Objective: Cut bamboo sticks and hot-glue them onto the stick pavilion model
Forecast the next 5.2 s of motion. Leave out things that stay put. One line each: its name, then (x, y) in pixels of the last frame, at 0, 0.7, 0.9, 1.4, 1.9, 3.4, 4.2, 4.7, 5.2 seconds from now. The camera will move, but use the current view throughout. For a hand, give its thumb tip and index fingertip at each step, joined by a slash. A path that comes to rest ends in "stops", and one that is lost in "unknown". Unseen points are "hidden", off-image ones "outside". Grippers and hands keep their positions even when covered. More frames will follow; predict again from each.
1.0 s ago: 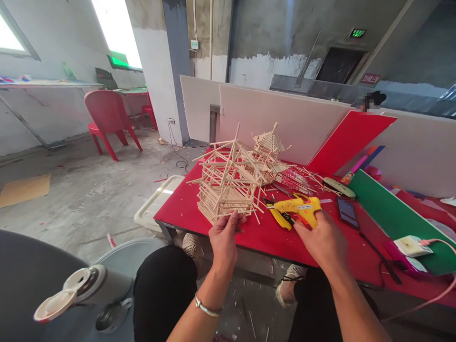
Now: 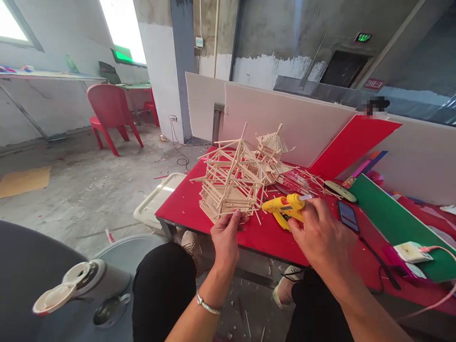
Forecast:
yellow hot glue gun: (287, 204) (288, 205) (291, 206) (298, 204) (297, 206) (246, 199) (246, 199) (260, 196) (270, 196)
right hand: (298, 213)/(301, 208) (300, 216)/(302, 210) (301, 215)/(305, 210) (302, 213)/(312, 209) (300, 214)/(308, 210) (254, 210)/(256, 206) (255, 209)/(255, 204) (256, 206)/(266, 200) (262, 206)/(274, 201)

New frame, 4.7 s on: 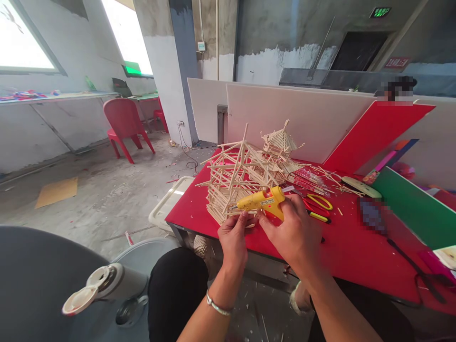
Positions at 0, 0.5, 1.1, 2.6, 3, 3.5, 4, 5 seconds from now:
yellow hot glue gun: (266, 200) (276, 200) (292, 198) (286, 202) (304, 209) (306, 238) stops
right hand: (263, 210)/(274, 204) (270, 210)/(282, 204) (281, 208)/(295, 205) (277, 213)/(290, 211) (298, 223)/(302, 221) (311, 246)/(312, 248) (260, 223)/(254, 224) (247, 211)/(249, 221)

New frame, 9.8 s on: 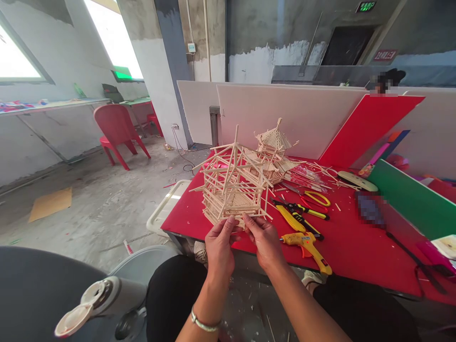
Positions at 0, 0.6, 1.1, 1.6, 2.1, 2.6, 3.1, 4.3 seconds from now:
left hand: (235, 218)/(234, 220) (232, 218)/(232, 220) (231, 218)/(232, 221) (240, 219)/(238, 220) (242, 226)/(239, 221) (237, 229)/(238, 222) (237, 229)/(238, 223) (239, 231)/(234, 233)
right hand: (244, 215)/(245, 224) (244, 215)/(245, 225) (244, 215)/(245, 225) (244, 215)/(246, 227) (248, 228)/(247, 227) (246, 229)/(241, 223) (245, 229)/(241, 221) (250, 236)/(246, 233)

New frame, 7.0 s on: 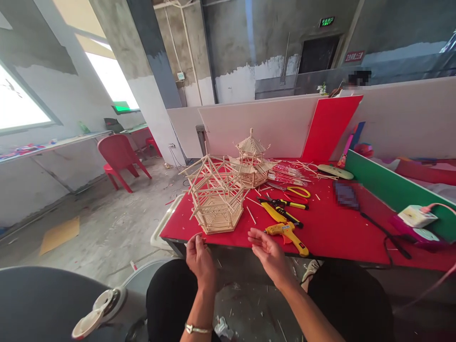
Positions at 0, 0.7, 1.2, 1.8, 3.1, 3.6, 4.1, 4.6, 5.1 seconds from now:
short bamboo stick: (251, 215) (251, 215) (250, 211) (234, 225) (251, 200) (248, 204) stops
long bamboo stick: (255, 202) (255, 202) (255, 202) (255, 202) hidden hidden (264, 186) (259, 224) (244, 231)
right hand: (252, 247)/(250, 231) (259, 232)/(255, 230) (252, 214)/(252, 212) (235, 225)/(236, 229) (250, 196)/(254, 202) (251, 197)/(252, 193) (262, 173)/(261, 174) (261, 224)/(261, 225) (245, 247)/(243, 247)

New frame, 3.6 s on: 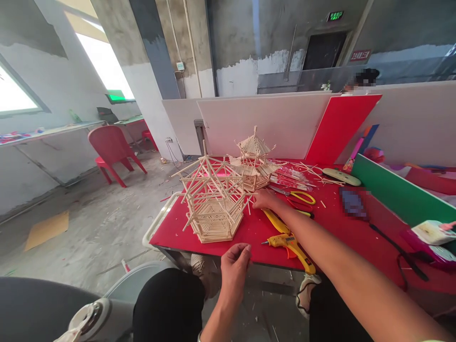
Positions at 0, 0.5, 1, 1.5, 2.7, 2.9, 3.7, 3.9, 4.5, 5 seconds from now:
long bamboo stick: hidden (267, 192) (263, 241) (245, 249) (233, 230) stops
left hand: (253, 245)/(251, 250) (257, 250)/(255, 254) (254, 254)/(254, 249) (209, 241)/(214, 240) (199, 226)/(204, 234) stops
right hand: (251, 202)/(253, 197) (265, 177)/(264, 178) (267, 243)/(265, 244) (246, 271)/(244, 267) (235, 233)/(235, 239) (234, 232)/(233, 237) stops

